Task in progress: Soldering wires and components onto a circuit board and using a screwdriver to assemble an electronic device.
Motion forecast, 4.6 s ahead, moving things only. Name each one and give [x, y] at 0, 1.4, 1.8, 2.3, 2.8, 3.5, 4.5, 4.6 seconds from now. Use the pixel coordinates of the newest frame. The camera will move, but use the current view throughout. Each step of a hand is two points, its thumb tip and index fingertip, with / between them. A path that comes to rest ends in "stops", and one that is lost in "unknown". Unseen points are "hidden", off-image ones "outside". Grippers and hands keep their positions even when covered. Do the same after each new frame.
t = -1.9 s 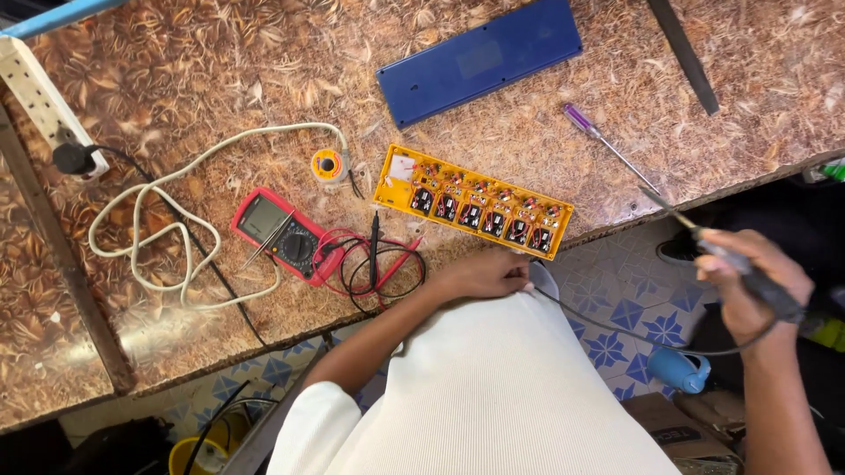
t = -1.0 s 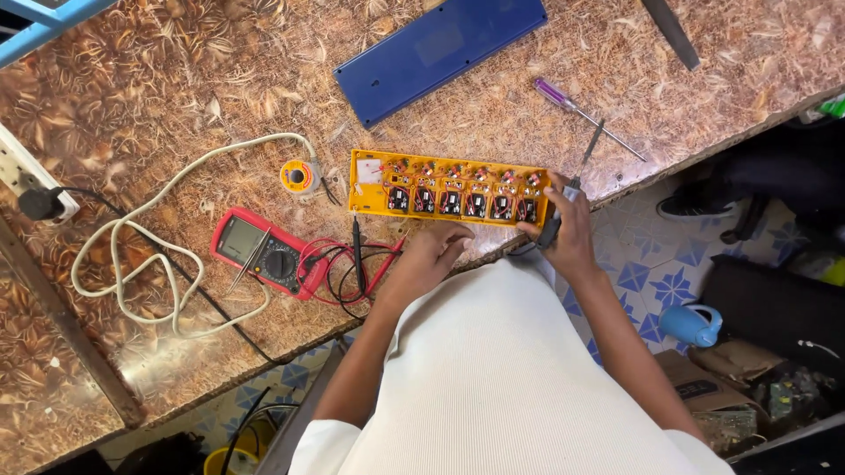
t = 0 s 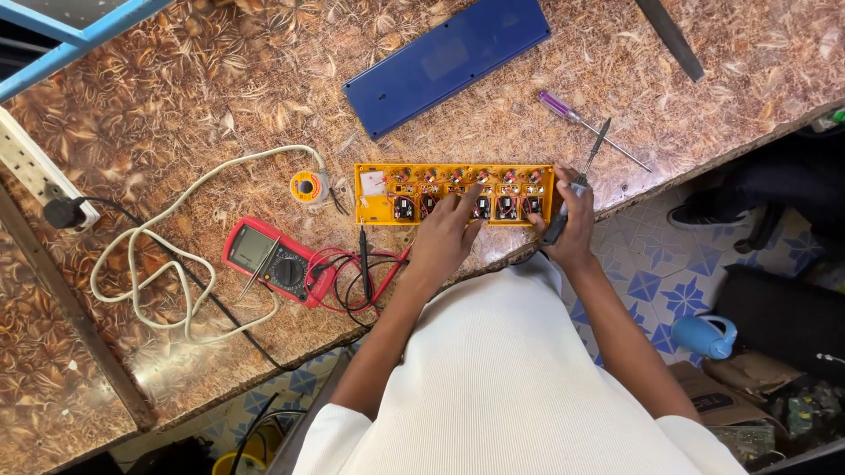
left hand: [479, 220]/[478, 183] [524, 213]/[539, 177] [513, 217]/[540, 182] [509, 217]/[535, 199] [510, 221]/[537, 201] [500, 237]/[505, 198] [501, 228]/[517, 192] [499, 227]/[516, 192]
right hand: [528, 212]/[556, 182] [534, 211]/[560, 182] [537, 209]/[560, 180] [553, 200]/[564, 180] stops

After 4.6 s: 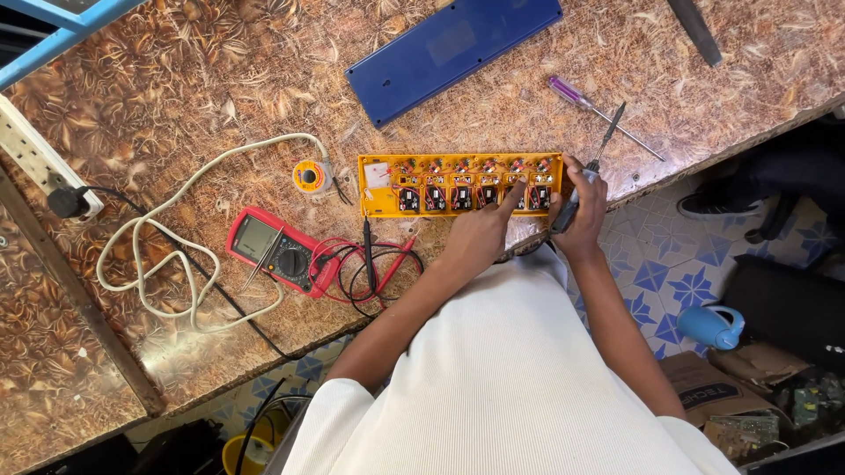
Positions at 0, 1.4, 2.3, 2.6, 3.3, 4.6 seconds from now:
left hand: [504, 219]/[522, 182] [469, 225]/[464, 187] [451, 223]/[436, 184] [452, 222]/[432, 185] [394, 201]/[391, 184] [404, 198]/[397, 194]

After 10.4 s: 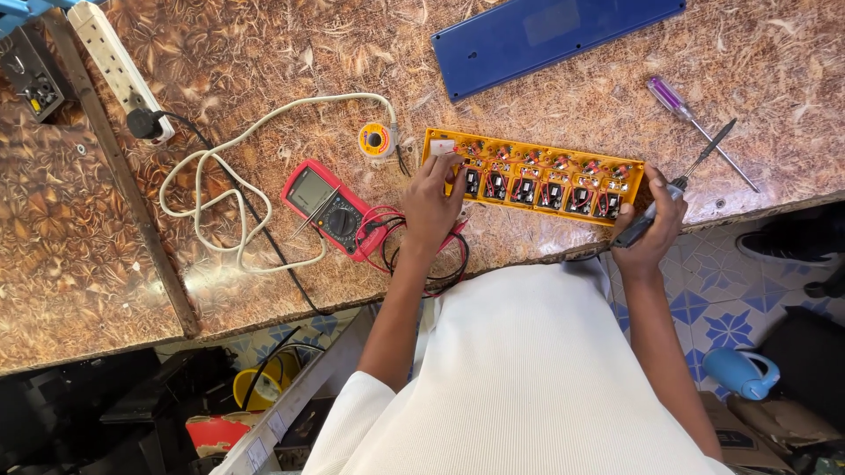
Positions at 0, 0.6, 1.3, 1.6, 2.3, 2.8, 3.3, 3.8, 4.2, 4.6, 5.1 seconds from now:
left hand: [463, 172]/[465, 161] [464, 170]/[465, 161] [468, 170]/[464, 160] [469, 171]/[462, 162] [470, 167]/[464, 160] [471, 168]/[463, 160] [438, 154]/[443, 147] [449, 152]/[456, 147] [452, 150]/[456, 147] [450, 161]/[456, 159] [461, 173]/[459, 155]

